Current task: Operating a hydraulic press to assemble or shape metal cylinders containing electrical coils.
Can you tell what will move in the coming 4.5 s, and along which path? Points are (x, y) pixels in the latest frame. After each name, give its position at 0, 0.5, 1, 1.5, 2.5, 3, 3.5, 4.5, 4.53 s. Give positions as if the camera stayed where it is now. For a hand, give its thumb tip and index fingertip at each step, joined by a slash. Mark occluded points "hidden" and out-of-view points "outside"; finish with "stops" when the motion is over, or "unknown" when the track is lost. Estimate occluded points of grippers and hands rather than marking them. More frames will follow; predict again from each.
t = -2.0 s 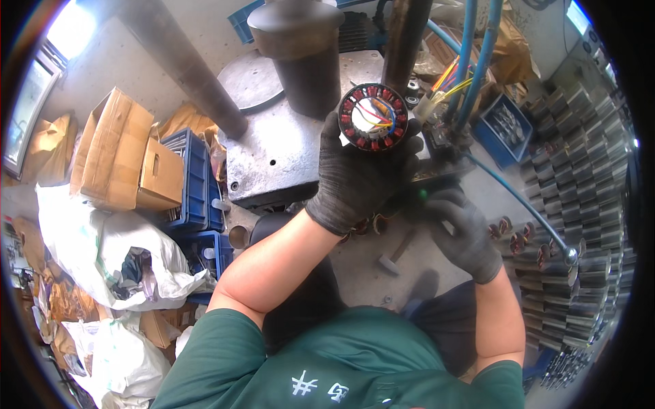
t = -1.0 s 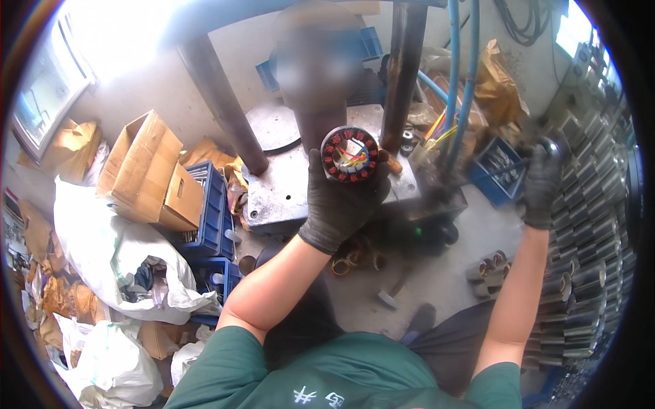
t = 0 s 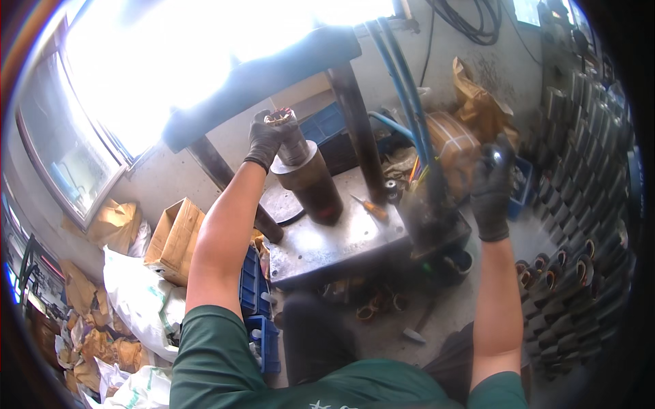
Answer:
shiny steel cylinder sleeve: (281, 319) (281, 319) (281, 319) (281, 319) (291, 325) (236, 301) (235, 141) (269, 99) (269, 100)
blue press lever with metal knob: (468, 184) (469, 191) (473, 194) (486, 221) (477, 231) (473, 215) (464, 188) (468, 234) (471, 234)
left hand: (295, 123)/(272, 112) (295, 127)/(276, 114) (293, 123)/(285, 125) (283, 136)/(262, 127) (300, 329)/(290, 326) (224, 308)/(237, 293) (243, 141)/(227, 136) (280, 98)/(258, 94) (280, 99)/(258, 94)
right hand: (482, 162)/(497, 136) (488, 167)/(502, 142) (495, 173)/(511, 148) (516, 201)/(513, 197) (502, 249)/(495, 235) (496, 175)/(487, 160) (470, 146)/(472, 140) (476, 255)/(476, 241) (476, 259)/(476, 245)

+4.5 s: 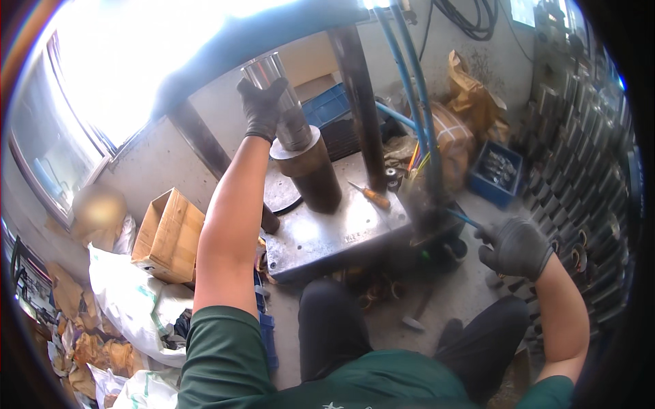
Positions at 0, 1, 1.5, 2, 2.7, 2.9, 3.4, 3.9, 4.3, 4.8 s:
blue press lever with metal knob: (473, 222) (485, 220) (485, 220) (485, 220) (485, 220) (485, 220) (485, 220) (485, 220) (485, 220) (486, 226)
left hand: (280, 81)/(256, 76) (299, 108)/(285, 98) (301, 102)/(281, 99) (305, 103)/(288, 96) (307, 109)/(286, 105) (306, 108)/(286, 105) (307, 109)/(288, 107) (287, 101)/(286, 93) (286, 79)/(253, 76) (288, 77)/(247, 68)
right hand: (485, 245)/(483, 232) (354, 149)/(356, 110) (261, 89)/(283, 60) (269, 82)/(289, 58) (270, 78)/(290, 56) (270, 81)/(293, 59) (267, 87)/(284, 64) (270, 89)/(297, 67) (427, 201)/(416, 172) (494, 269)/(495, 249)

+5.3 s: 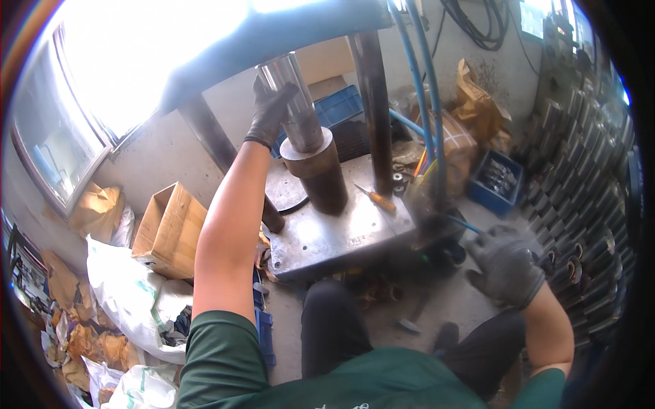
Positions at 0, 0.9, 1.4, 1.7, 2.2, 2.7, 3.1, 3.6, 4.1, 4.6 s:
shiny steel cylinder sleeve: (285, 84) (284, 84) (283, 83) (283, 84) (284, 83) (284, 82) (285, 82) (285, 81) (252, 105) (342, 202)
blue press lever with metal knob: (475, 230) (490, 237) stops
left hand: (294, 87)/(271, 73) (297, 85)/(276, 73) (294, 86)/(273, 73) (295, 88)/(274, 72) (302, 86)/(275, 71) (301, 93)/(276, 78) (300, 93)/(277, 79) (294, 84)/(277, 82) (249, 110)/(256, 107) (338, 210)/(329, 179)
right hand: (471, 275)/(474, 245) (278, 119)/(297, 94) (280, 117)/(296, 96) (278, 117)/(289, 101) (278, 120)/(295, 96) (279, 115)/(292, 98) (279, 117)/(295, 97) (283, 116)/(298, 93) (304, 139)/(328, 100) (374, 213)/(365, 187)

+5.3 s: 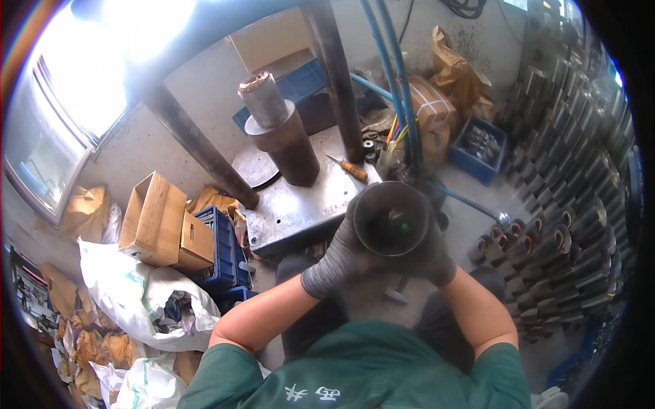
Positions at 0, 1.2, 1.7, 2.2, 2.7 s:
shiny steel cylinder sleeve: (391, 220) (243, 62) (247, 61) stops
blue press lever with metal knob: (471, 202) (453, 195) (453, 195) (455, 198) (456, 220)
left hand: (401, 265)/(381, 189) (256, 58)/(233, 59) (260, 60)/(233, 60) stops
right hand: (377, 264)/(400, 191) (472, 225)/(474, 205) (472, 229)/(470, 210) (473, 235)/(470, 222) (473, 280)/(479, 277)

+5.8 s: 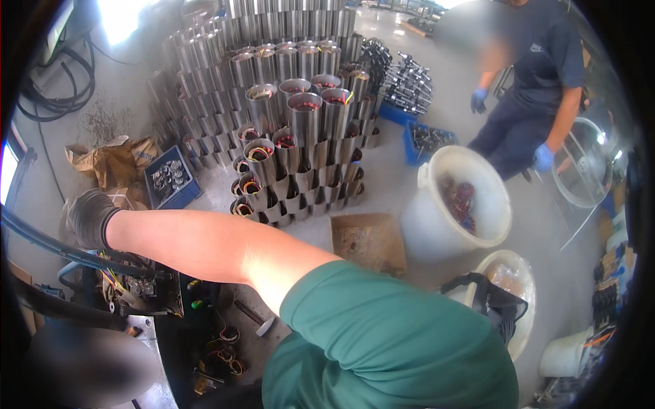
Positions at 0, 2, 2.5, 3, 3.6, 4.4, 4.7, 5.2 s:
right hand: (84, 233)/(85, 223) (268, 276)/(270, 265) (141, 368)/(136, 362) unknown

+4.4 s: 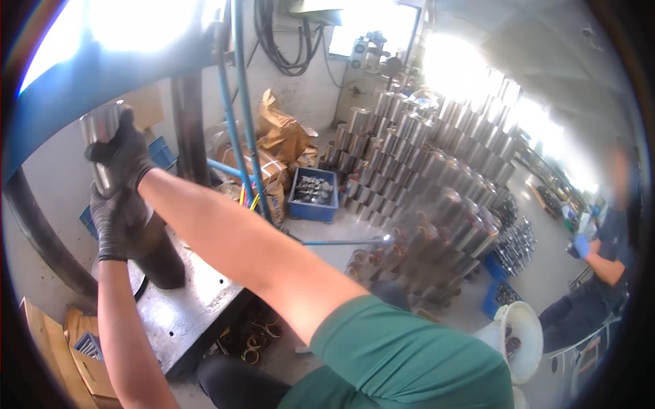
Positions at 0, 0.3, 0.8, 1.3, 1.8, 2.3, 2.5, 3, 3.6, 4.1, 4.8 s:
motor stator with copper coils: (128, 208) (128, 200) (130, 200) (131, 200) (132, 204) (128, 204) (126, 204) (127, 202) (127, 204) (126, 205) (103, 205)
shiny steel cylinder sleeve: (106, 146) (110, 140) (117, 136) (113, 143) (115, 145) (108, 147) (105, 147) (104, 144) (104, 153) (104, 153) (82, 154)
blue press lever with metal knob: (343, 242) hidden hidden hidden hidden (328, 253) (335, 261) (332, 256) (331, 257) (313, 205) (325, 251)
left hand: (119, 183)/(111, 177) (131, 176)/(132, 187) (138, 172)/(122, 169) (142, 174)/(118, 171) (133, 176)/(119, 172) (134, 177)/(112, 170) (128, 174)/(112, 169) (130, 179)/(105, 174) (132, 178)/(108, 172) (125, 180)/(109, 173) (101, 185)/(98, 183)
right hand: (92, 148)/(113, 116) (91, 145)/(108, 120) (100, 149)/(126, 115) (97, 152)/(115, 126) (165, 216)/(164, 188) (382, 291)/(366, 284) (378, 297)/(376, 292) (378, 285)/(370, 284) (378, 288)/(373, 286) (314, 159)/(314, 144) (351, 279)/(343, 276)

